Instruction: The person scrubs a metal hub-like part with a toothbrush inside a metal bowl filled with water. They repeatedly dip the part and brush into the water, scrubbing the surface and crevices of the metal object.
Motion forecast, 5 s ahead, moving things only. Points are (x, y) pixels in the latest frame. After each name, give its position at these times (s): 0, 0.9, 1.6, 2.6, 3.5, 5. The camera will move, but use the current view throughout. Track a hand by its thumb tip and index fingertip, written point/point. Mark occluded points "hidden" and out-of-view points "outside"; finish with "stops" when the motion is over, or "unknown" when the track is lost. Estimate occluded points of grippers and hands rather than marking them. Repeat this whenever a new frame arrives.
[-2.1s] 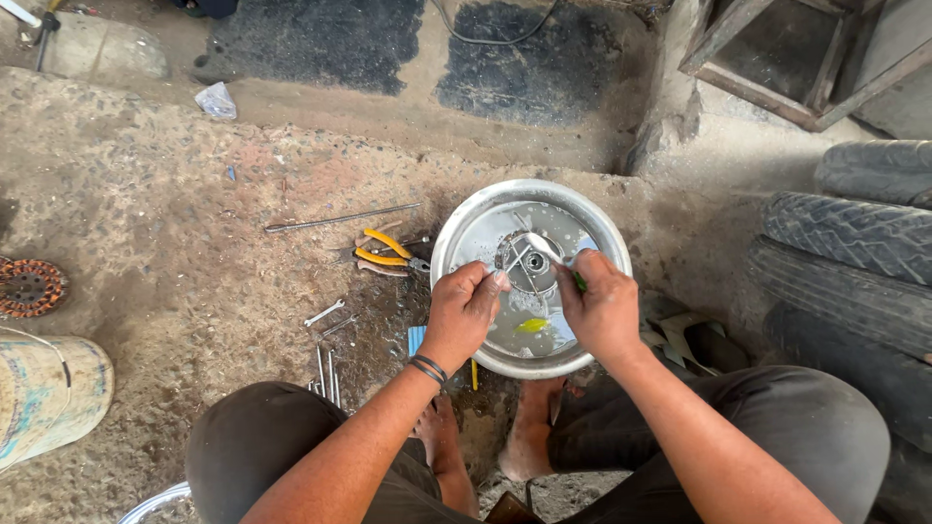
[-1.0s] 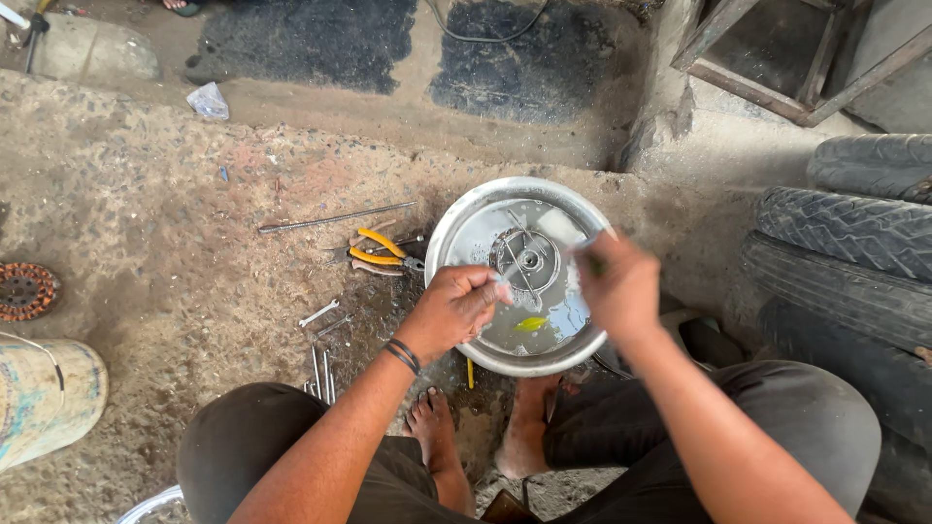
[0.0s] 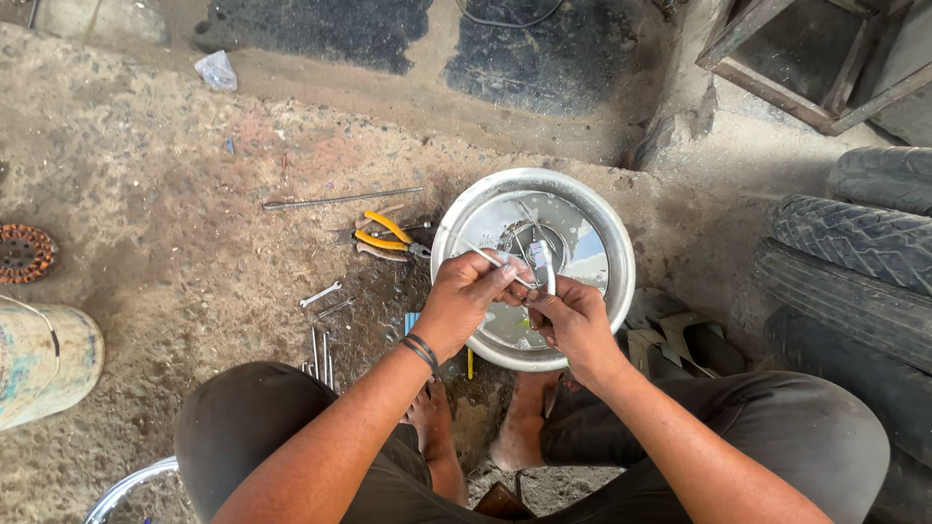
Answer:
green and white toothbrush: (550, 281) (573, 242) (574, 255) (555, 275) (585, 244) (562, 263)
short metal spoke: (501, 266) (516, 249) (518, 254) (525, 239) (523, 241) (529, 258)
left hand: (511, 268)/(521, 268) (503, 267)/(513, 280) (509, 274)/(516, 272) (494, 265)/(503, 271) (503, 268)/(496, 273) (490, 262)/(488, 261)
right hand: (534, 296)/(531, 305) (570, 283)/(562, 267) (578, 268)/(574, 255) (568, 278)/(563, 274) (585, 257)/(572, 263) (550, 275)/(561, 227)

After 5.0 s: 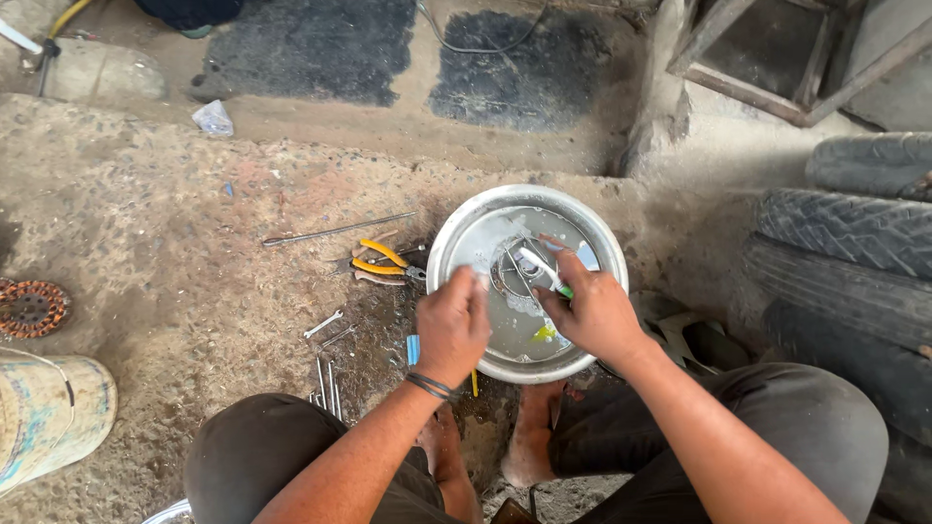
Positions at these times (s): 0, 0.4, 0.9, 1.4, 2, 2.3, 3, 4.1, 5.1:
green and white toothbrush: (553, 279) (545, 310) (563, 280) (553, 275) (532, 297) (535, 289) (535, 292) (550, 269) (551, 269)
short metal spoke: (521, 277) (536, 285) (506, 277) (515, 258) (520, 247) (520, 253) (518, 255) (512, 281) (511, 281)
left hand: (484, 282)/(482, 282) (504, 319)/(504, 308) (486, 307)/(486, 295) (487, 292)/(487, 277) (492, 282)/(488, 278) (493, 283)/(487, 284) (493, 283)/(489, 290) (501, 299)/(510, 313) (502, 297)/(509, 312)
right hand: (543, 292)/(550, 244) (531, 325)/(531, 281) (556, 289)/(560, 288) (553, 283)/(550, 281) (539, 303)/(544, 291) (549, 293)/(550, 287) (540, 301)/(543, 295) (553, 293)/(546, 289) (554, 284)/(553, 276)

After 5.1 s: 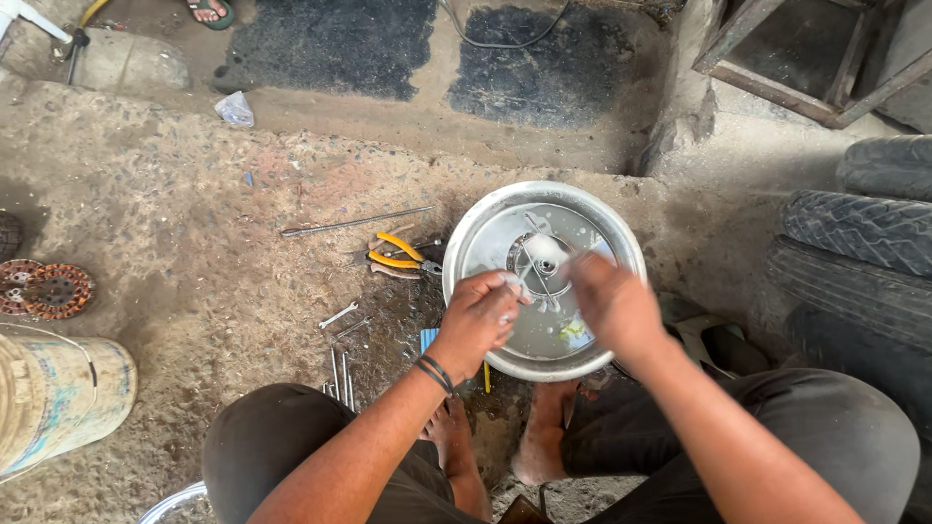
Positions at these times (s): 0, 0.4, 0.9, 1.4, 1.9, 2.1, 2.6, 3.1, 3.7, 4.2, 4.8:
green and white toothbrush: (565, 262) (600, 252) (566, 264) (564, 272) (550, 288) (565, 277) (617, 262) (547, 291) (571, 266) (544, 296) (544, 289)
short metal spoke: (524, 274) (524, 260) (518, 277) (525, 271) (524, 262) (521, 271) (524, 268) (520, 254) (520, 277) (520, 252) (514, 263)
left hand: (515, 289)/(521, 304) (512, 287)/(527, 285) (508, 289)/(526, 250) (512, 292)/(532, 256) (508, 290)/(528, 252) (509, 292)/(528, 255) (505, 296)/(525, 254) (495, 291)/(521, 251) (503, 297)/(530, 252) (502, 290)/(531, 262) (500, 281)/(501, 299)
right hand: (568, 277)/(567, 269) (599, 267)/(601, 265) (574, 272)/(581, 265) (573, 277)/(581, 275) (567, 294)/(572, 290) (566, 287)/(574, 284) (604, 270)/(605, 267) (563, 299)/(562, 292) (574, 283)/(581, 278) (560, 311)/(561, 301) (560, 291)/(561, 286)

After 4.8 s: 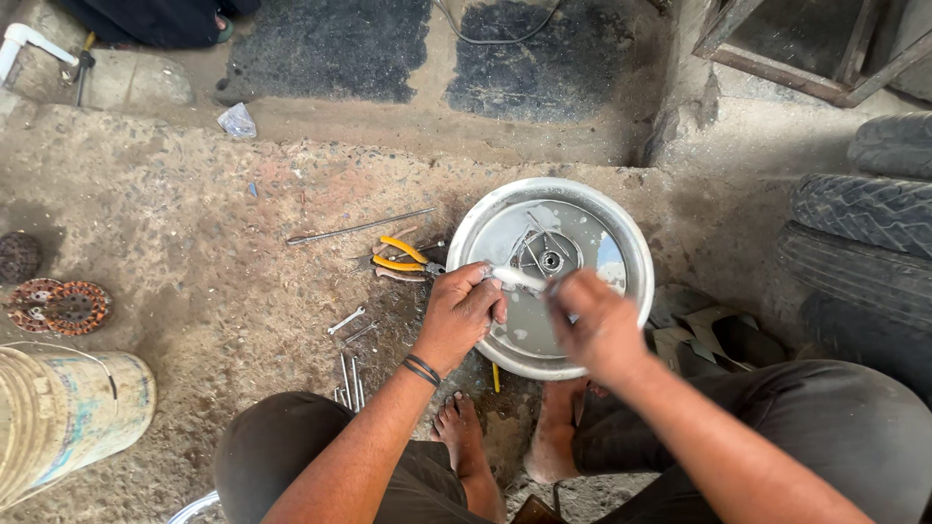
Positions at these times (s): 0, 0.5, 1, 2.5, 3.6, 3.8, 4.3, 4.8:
green and white toothbrush: (542, 287) (544, 289) (541, 286) (548, 291) (554, 276) (548, 280) (585, 245) (571, 249)
short metal spoke: (510, 262) (516, 256) (517, 253) (516, 282) (529, 245) (527, 239) (533, 261) (530, 253)
left hand: (497, 281)/(499, 299) (504, 281)/(505, 296) (500, 277)/(497, 286) (506, 277)/(522, 273) (509, 292)/(514, 303) (513, 288)/(515, 305) (513, 295)/(515, 312) (511, 289)/(513, 300)
right hand: (559, 288)/(558, 283) (563, 292)/(562, 286) (560, 296)/(559, 289) (530, 309)/(531, 309) (581, 294)/(567, 273) (567, 299)/(558, 282) (581, 278)/(573, 261) (576, 270)/(573, 253)

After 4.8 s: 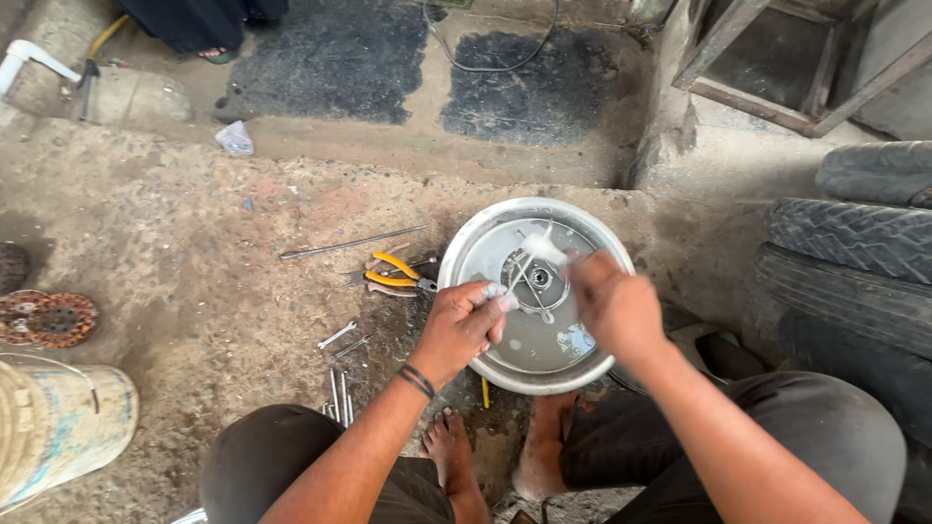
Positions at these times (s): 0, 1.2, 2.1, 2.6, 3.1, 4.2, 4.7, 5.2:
green and white toothbrush: (565, 262) (583, 258) (564, 323) (546, 306) (589, 329) (544, 309) (559, 322) (552, 305)
short metal spoke: (526, 265) (543, 292) hidden hidden (515, 311) (522, 301) (521, 290) (512, 269)
left hand: (506, 299)/(508, 310) (527, 321)/(530, 325) (478, 284)/(478, 288) (500, 278)/(504, 275) (506, 281)/(508, 273) (522, 273)/(526, 277) (515, 271)/(520, 265) (527, 261)/(529, 268)
right hand: (570, 283)/(567, 266) (558, 275)/(550, 273) (544, 313)/(547, 320) (534, 295)/(523, 293) (582, 302)/(573, 302) (527, 307)/(526, 317) (543, 314)/(538, 322) (537, 290)/(530, 300)

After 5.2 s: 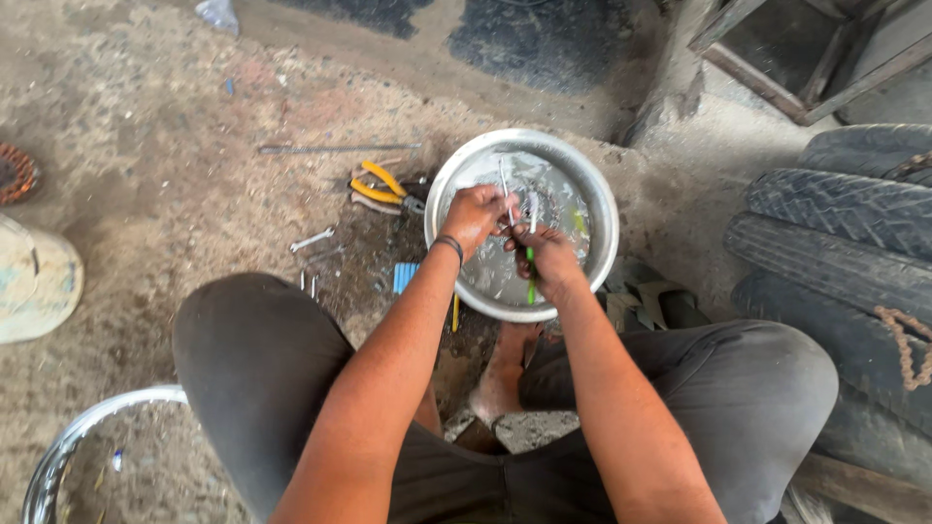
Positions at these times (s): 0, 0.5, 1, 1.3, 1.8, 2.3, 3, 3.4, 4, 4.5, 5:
green and white toothbrush: (532, 245) (536, 262) (525, 267) (521, 263) (431, 307) (433, 305) (673, 186) (669, 151) (650, 156) (633, 202) (594, 214)
short metal spoke: (505, 194) (484, 219) (465, 253) (397, 296) (315, 346) (322, 356) (312, 326) stops
short metal spoke: (520, 172) (520, 172) (520, 172) (520, 172) (520, 172) (520, 172) (520, 172) (522, 175) (523, 181) (525, 186) (545, 188)
left hand: (515, 198)/(514, 206) (490, 201)/(489, 204) (484, 235)/(484, 235) (464, 258)/(459, 254) (345, 311)/(332, 313) (351, 307)/(348, 309) (386, 255)/(388, 251) (518, 196)/(524, 189) (460, 221)/(457, 216) (502, 224)/(515, 220) (510, 221)/(524, 210)
right hand: (520, 228)/(511, 236) (523, 243)/(520, 248) (512, 255)/(509, 256) (505, 256)/(506, 255) (410, 304)/(420, 297) (418, 311)/(439, 306) (632, 165)/(633, 174) (641, 149)/(660, 160) (626, 153)/(640, 163) (628, 220)/(615, 205) (592, 221)/(605, 210)

